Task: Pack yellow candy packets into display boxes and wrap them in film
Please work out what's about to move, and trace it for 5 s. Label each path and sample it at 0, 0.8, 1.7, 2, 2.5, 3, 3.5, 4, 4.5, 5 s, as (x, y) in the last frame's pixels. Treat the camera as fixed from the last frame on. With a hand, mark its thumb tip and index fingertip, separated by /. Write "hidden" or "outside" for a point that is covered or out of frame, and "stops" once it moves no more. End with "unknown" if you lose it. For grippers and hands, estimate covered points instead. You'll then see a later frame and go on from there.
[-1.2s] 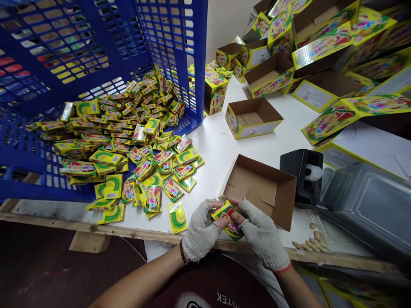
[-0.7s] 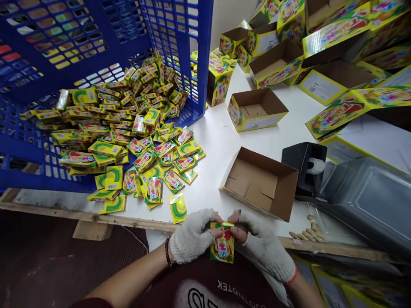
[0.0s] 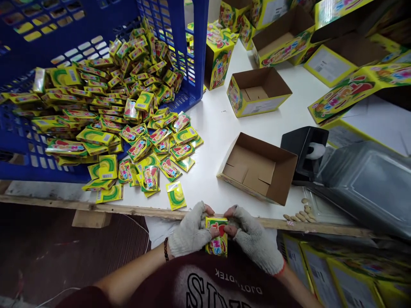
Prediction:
yellow candy packet: (216, 236) (218, 239) (218, 205) (218, 201) (218, 205) (206, 209) (204, 213) stops
yellow candy packet: (176, 195) (176, 195) (174, 195) (179, 191) (194, 189) (204, 204) stops
yellow candy packet: (170, 169) (170, 169) (170, 169) (170, 169) (170, 169) (169, 165) (193, 189) (190, 201) (195, 201) (194, 199)
yellow candy packet: (151, 178) (151, 178) (151, 178) (151, 178) (151, 178) (151, 178) (151, 178) (163, 187) (190, 194) (190, 193)
yellow candy packet: hidden hidden hidden hidden hidden hidden (147, 184) (147, 184) (147, 184) (158, 177)
left hand: (221, 232)/(212, 218) (217, 229)/(211, 224) (182, 202)/(177, 186) (184, 199)/(182, 183) (184, 187)/(186, 183) (180, 179)/(186, 177) (191, 188)/(189, 184) (167, 186)/(168, 173) (188, 192)/(193, 188) (161, 187)/(160, 173)
right hand: (223, 224)/(226, 219) (226, 228)/(229, 229) (221, 197)/(220, 189) (223, 192)/(219, 189) (226, 208)/(219, 207) (217, 209)/(206, 203) (220, 213)/(203, 204) (213, 211)/(198, 202) (214, 212)/(203, 201) (214, 211)/(197, 189)

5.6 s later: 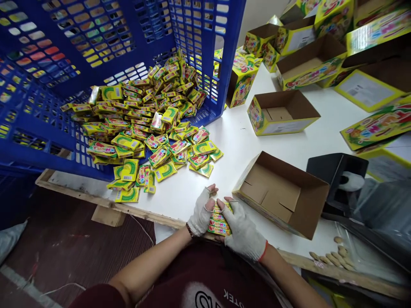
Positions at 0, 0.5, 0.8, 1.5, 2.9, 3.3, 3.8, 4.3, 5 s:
open cardboard display box: (281, 194) (281, 194) (279, 194) (273, 193) (273, 198) stops
yellow candy packet: (218, 230) (289, 217) (256, 206) (255, 210) (291, 196) (276, 230) (273, 233) (281, 217) (279, 220)
yellow candy packet: (219, 224) (275, 207) hidden hidden (266, 221) hidden hidden hidden hidden
yellow candy packet: (220, 217) (269, 200) hidden hidden hidden hidden hidden hidden hidden
yellow candy packet: (220, 211) (269, 193) hidden hidden hidden hidden hidden hidden hidden
yellow candy packet: (222, 205) (260, 187) hidden hidden hidden hidden hidden hidden hidden
left hand: (212, 198)/(214, 187) (215, 170)/(226, 168) unknown
right hand: (218, 232)/(217, 199) (278, 217)/(270, 187) (256, 204)/(241, 198) (266, 212)/(269, 209) (295, 203)/(298, 207) (296, 215)/(287, 209) (283, 226)/(283, 216) unknown

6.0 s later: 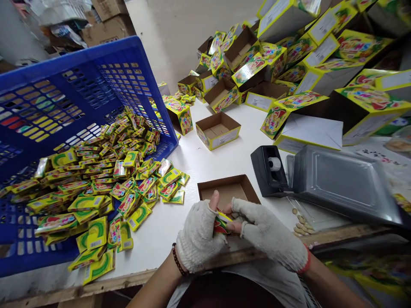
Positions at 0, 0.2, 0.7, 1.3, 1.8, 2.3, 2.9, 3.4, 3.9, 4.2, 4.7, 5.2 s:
yellow candy packet: (223, 222) (218, 218) (220, 220) (217, 223) (215, 230) (220, 234) (219, 231) (219, 226) (220, 228) (217, 251) (215, 256) (219, 247)
left hand: (219, 229)/(215, 193) (209, 229)/(207, 205) (212, 227)/(210, 205) (219, 219)/(212, 220) (216, 226)/(215, 218) (210, 227)/(216, 218) (209, 225)/(214, 217) (210, 228)/(213, 214) (211, 222)/(207, 204) (213, 235)/(219, 220) (216, 241)/(222, 225) (211, 231)/(212, 221)
right hand: (225, 222)/(223, 220) (233, 210)/(227, 201) (220, 235)/(209, 224) (236, 209)/(231, 201) (229, 225)/(219, 223) (225, 215)/(229, 229) (225, 228)/(217, 220) (227, 223)/(224, 220) (226, 224)/(223, 216) (229, 240)/(221, 236) (235, 251)/(214, 243) (227, 243)/(221, 226)

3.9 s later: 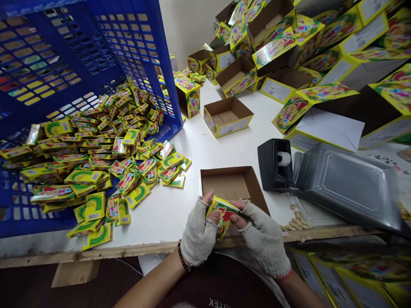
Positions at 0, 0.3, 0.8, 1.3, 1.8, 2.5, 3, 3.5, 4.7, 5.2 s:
yellow candy packet: (223, 216) (218, 237) (217, 242) (220, 234) (214, 240) (217, 235) (222, 259) (221, 273) (243, 251) (252, 193)
left hand: (213, 209)/(211, 191) (216, 222)/(221, 208) (217, 228)/(224, 213) (213, 218)/(214, 209) (213, 218)/(218, 212) (212, 213)/(215, 208) (217, 240)/(209, 251) (217, 247)/(208, 254) (219, 214)/(217, 219) (216, 213)/(217, 210)
right hand: (230, 213)/(226, 204) (232, 229)/(224, 224) (240, 240)/(219, 231) (229, 231)/(225, 214) (241, 235)/(219, 230) (237, 233)/(220, 216) (225, 246)/(223, 232) (221, 258)/(223, 248) (245, 250)/(239, 238) (259, 193)/(251, 178)

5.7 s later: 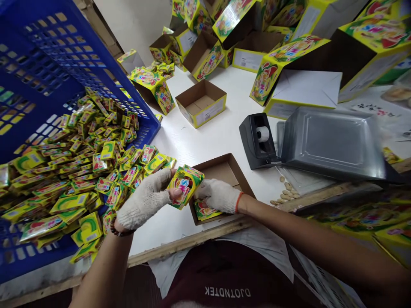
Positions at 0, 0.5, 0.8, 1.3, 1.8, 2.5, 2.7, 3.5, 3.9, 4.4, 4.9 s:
open cardboard display box: (220, 187) (220, 187) (211, 203) (211, 208) (208, 206) (205, 201) stops
yellow candy packet: (184, 186) (213, 208) (212, 225) (206, 227) (205, 227) (206, 224) (207, 224) (202, 224) stops
yellow candy packet: (155, 178) (155, 178) (155, 178) (155, 183) (188, 183) (214, 210) (221, 217) (226, 215) stops
yellow candy packet: (164, 183) (164, 183) (164, 183) (164, 183) (164, 183) (164, 183) (164, 183) (160, 194) (154, 186) (196, 167) (190, 169)
yellow candy packet: hidden (156, 164) (156, 164) (156, 164) (156, 164) (156, 164) (156, 164) (156, 164) (156, 164) (159, 163) (163, 181)
left hand: (183, 189)/(185, 180) (214, 209)/(208, 204) (225, 248)/(207, 211) (216, 241)/(214, 211) (214, 239)/(208, 212) (212, 235)/(206, 215) (213, 235)/(206, 215) (170, 199)/(157, 192) (151, 193)/(155, 187) (152, 170)/(154, 165) (123, 195)/(142, 178)

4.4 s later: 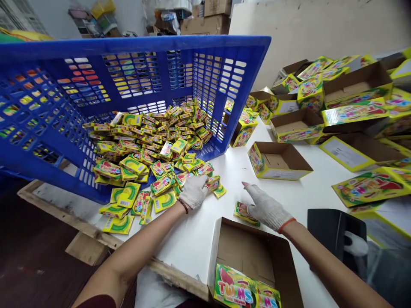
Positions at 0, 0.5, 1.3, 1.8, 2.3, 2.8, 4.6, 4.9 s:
yellow candy packet: (247, 214) (248, 214) (251, 214) (246, 221) (240, 193) (223, 205) (232, 196) (231, 198)
yellow candy packet: (212, 183) (236, 213) (262, 168) (247, 213) (236, 183) (225, 198) (233, 190) (235, 192)
yellow candy packet: (220, 191) (220, 191) (221, 190) (222, 190) (233, 178) (220, 192) (234, 184) (236, 185)
left hand: (207, 186)/(211, 183) (224, 209)/(230, 200) (239, 176)/(238, 168) (222, 192)/(228, 193) (226, 187)/(231, 189) (201, 190)/(203, 181) (226, 180)/(224, 173) (227, 176)/(222, 169)
right hand: (245, 204)/(239, 184) (241, 206)/(236, 199) (264, 173)/(262, 171) (257, 226)/(247, 209) (240, 192)/(236, 189) (224, 205)/(226, 198) (226, 203)/(236, 173) (235, 206)/(239, 172)

